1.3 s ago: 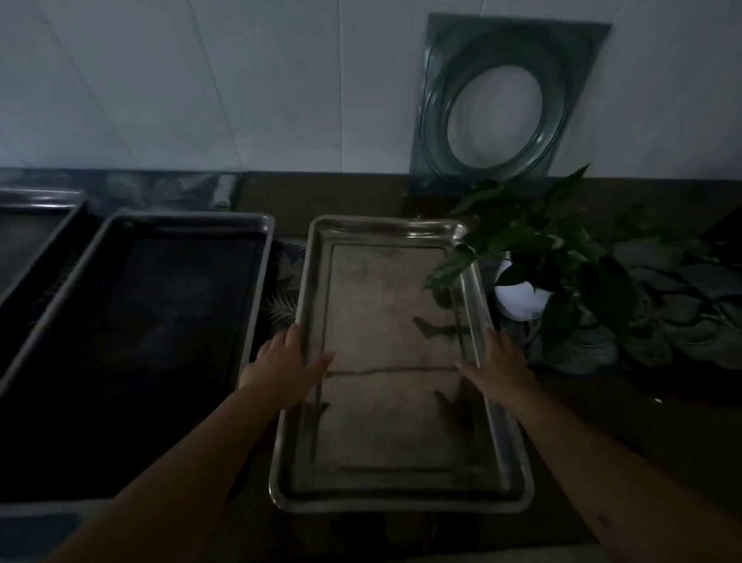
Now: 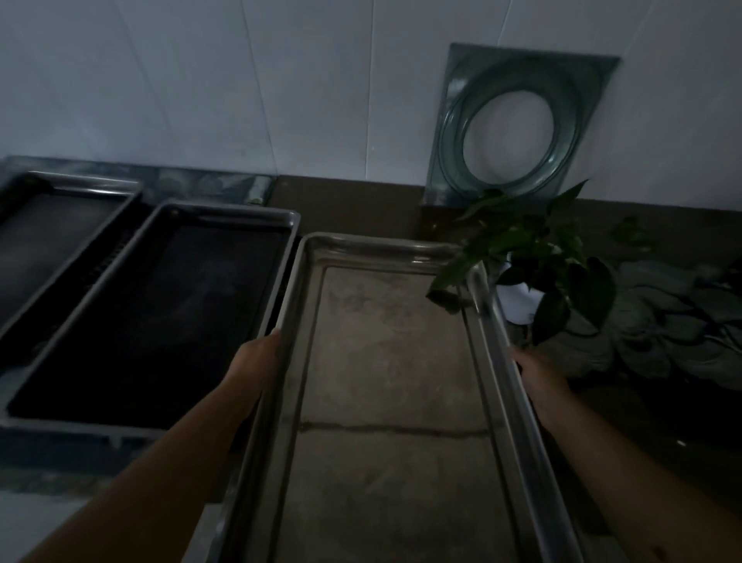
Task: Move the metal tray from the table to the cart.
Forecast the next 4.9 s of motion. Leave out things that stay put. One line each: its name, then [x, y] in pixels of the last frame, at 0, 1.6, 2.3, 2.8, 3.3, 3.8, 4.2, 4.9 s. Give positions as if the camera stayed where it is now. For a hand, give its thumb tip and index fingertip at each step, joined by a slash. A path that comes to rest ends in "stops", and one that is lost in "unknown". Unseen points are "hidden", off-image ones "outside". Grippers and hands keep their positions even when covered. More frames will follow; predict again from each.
silver metal tray: [392, 400] outside outside outside outside outside outside outside
right hand: [505, 351]/[500, 366] outside outside outside outside outside outside outside

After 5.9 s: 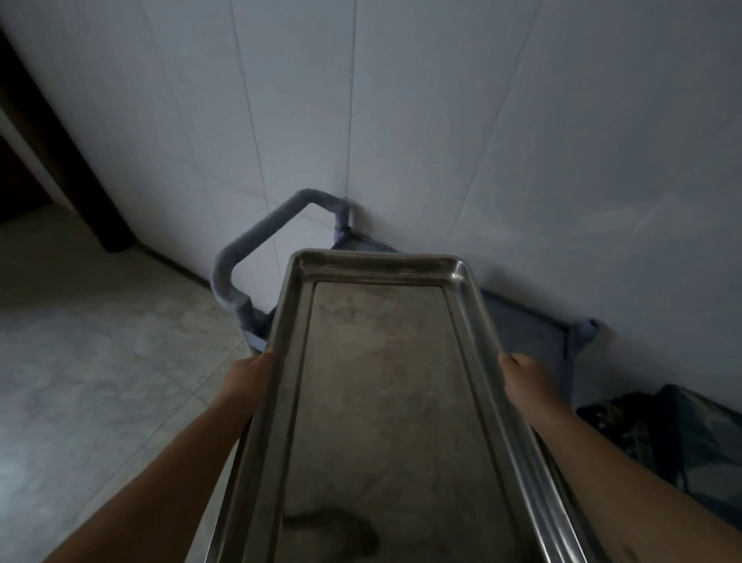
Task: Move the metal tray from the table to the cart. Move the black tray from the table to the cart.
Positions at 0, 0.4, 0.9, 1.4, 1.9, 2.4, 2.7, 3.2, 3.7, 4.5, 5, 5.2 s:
silver metal tray: [385, 395] [394, 385] [405, 372] [407, 347] [412, 339] [416, 334] [416, 335] [416, 335] hidden hidden hidden hidden
left hand: [279, 356]/[281, 372] [301, 374]/[312, 391] [346, 379]/[369, 394] [352, 372]/[354, 384] [361, 375]/[364, 379] [367, 372]/[360, 392] [383, 419]/[381, 382] outside/[536, 544] unknown
right hand: [503, 355]/[499, 374] [473, 310]/[481, 323] [454, 276]/[455, 286] [516, 437]/[544, 435] [529, 476]/[511, 481] [535, 465]/[516, 481] [449, 473]/[474, 489] outside unknown

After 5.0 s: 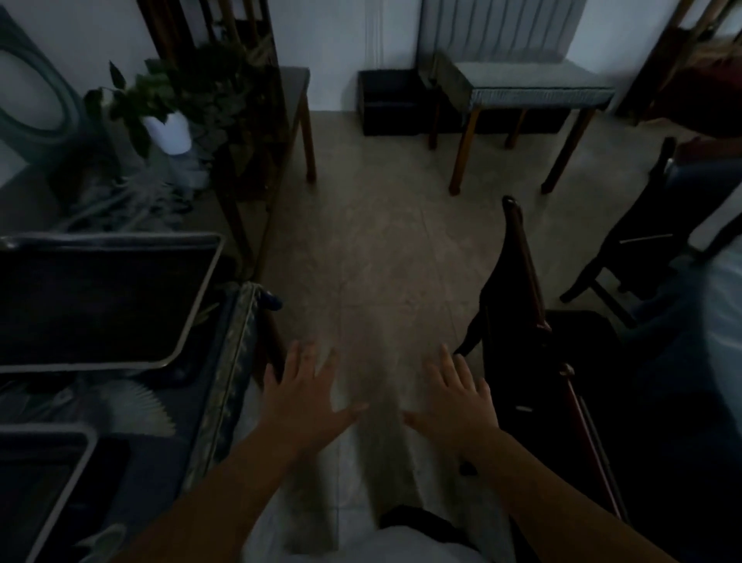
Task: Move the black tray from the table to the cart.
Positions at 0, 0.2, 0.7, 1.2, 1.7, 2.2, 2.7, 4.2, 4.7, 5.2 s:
black tray: [93, 302] [93, 302] [93, 302] [99, 294] [115, 295] [133, 300] [150, 320] [196, 365] [355, 498] outside
left hand: [366, 399]/[332, 343] [363, 326]/[327, 287] [255, 245]/[220, 238] [196, 306]/[197, 323] [220, 303]/[221, 319] [196, 305]/[170, 321] [52, 371]/[81, 375] [239, 379]/[229, 388] [531, 501]/[506, 493] outside
right hand: [400, 411]/[427, 353] [395, 339]/[412, 292] [289, 256]/[294, 226] [214, 269]/[209, 269] [234, 267]/[232, 265] [198, 258]/[196, 260] [140, 237]/[155, 242] [114, 241]/[130, 249] [196, 447]/[202, 462] outside

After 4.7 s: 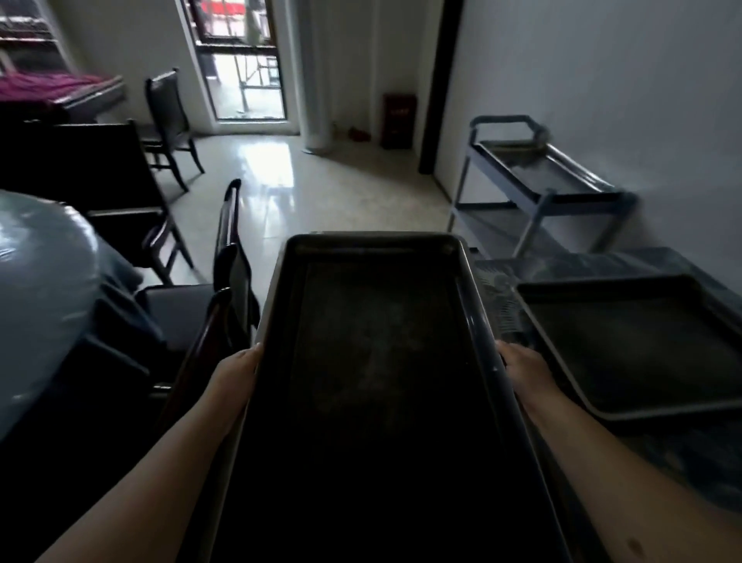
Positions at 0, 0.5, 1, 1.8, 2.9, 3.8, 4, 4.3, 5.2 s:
black tray: [377, 383] [346, 322] [357, 226] [350, 156] [391, 147] [444, 188] [456, 211] [467, 226] [477, 218]
left hand: [264, 344]/[274, 362] [248, 294]/[257, 307] [283, 208]/[292, 221] [305, 137]/[308, 147] [390, 125]/[387, 133] [438, 173]/[434, 175] [453, 193]/[447, 197] [462, 206]/[458, 212] [456, 210]/[454, 215]
right hand: [493, 356]/[485, 356] [440, 287]/[437, 298] [421, 200]/[420, 212] [398, 150]/[396, 157] [424, 156]/[422, 164] [473, 214]/[465, 215] [491, 235]/[485, 237] [498, 251]/[492, 248] [465, 247]/[462, 256]

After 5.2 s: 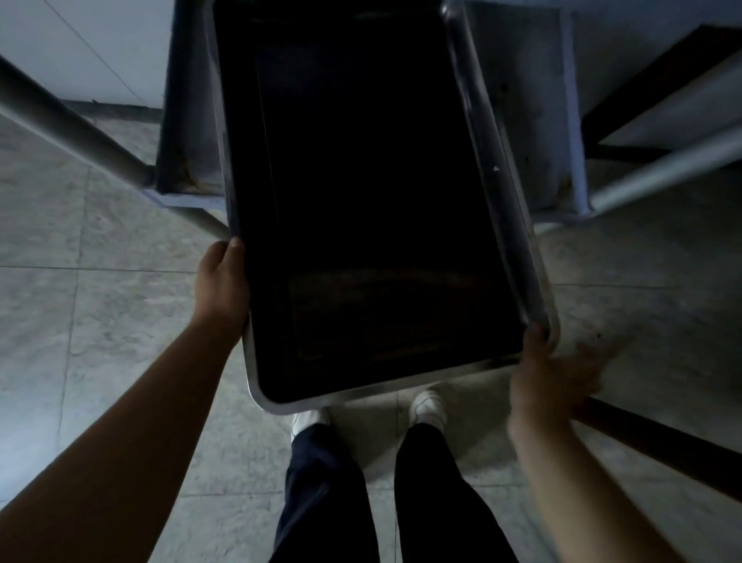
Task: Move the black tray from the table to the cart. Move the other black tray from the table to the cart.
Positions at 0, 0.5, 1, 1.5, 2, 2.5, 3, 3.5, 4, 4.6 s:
black tray: [377, 197] [359, 165] [351, 131] [377, 95] [379, 91] [420, 103] stops
left hand: [241, 240]/[257, 251] [298, 265]/[316, 268] [371, 249]/[375, 249] [384, 185]/[380, 190] [396, 167]/[396, 182] [565, 268]/outside unknown
right hand: [533, 324]/[550, 339] [553, 251]/[542, 269] [545, 214]/[541, 229] [567, 198]/[553, 211] [557, 177]/[550, 187] [589, 317]/[680, 118] unknown

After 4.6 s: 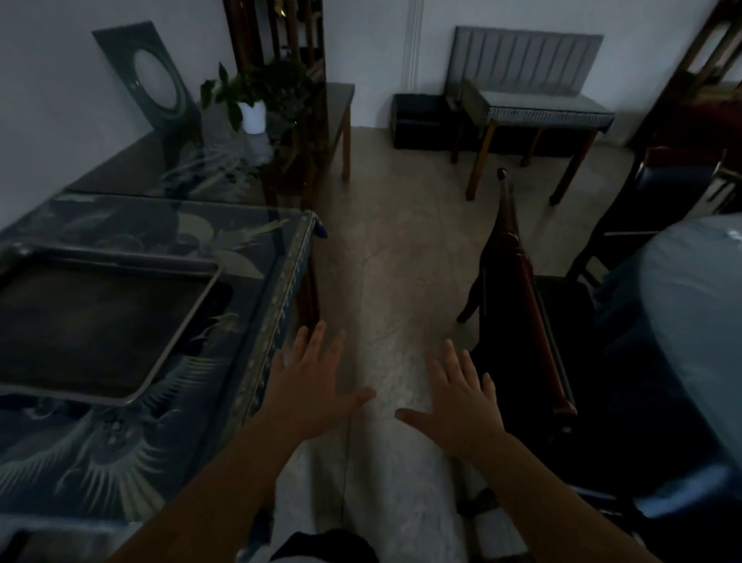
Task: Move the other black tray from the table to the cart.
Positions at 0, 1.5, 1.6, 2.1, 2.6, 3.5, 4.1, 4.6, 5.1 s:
black tray with worn gray center: [87, 319] [105, 316] [129, 316] [164, 323] [178, 348] [251, 488] [412, 507] outside outside
left hand: [371, 387]/[339, 326] [199, 352]/[196, 376] [222, 357]/[220, 378] [222, 346]/[192, 373] [74, 399]/[88, 419] outside/[362, 547] [604, 556]/[578, 552] outside unknown
right hand: [396, 409]/[430, 348] [223, 304]/[234, 301] [244, 305]/[255, 302] [256, 297]/[249, 290] [176, 257]/[186, 269] [67, 470]/[89, 472] outside outside unknown

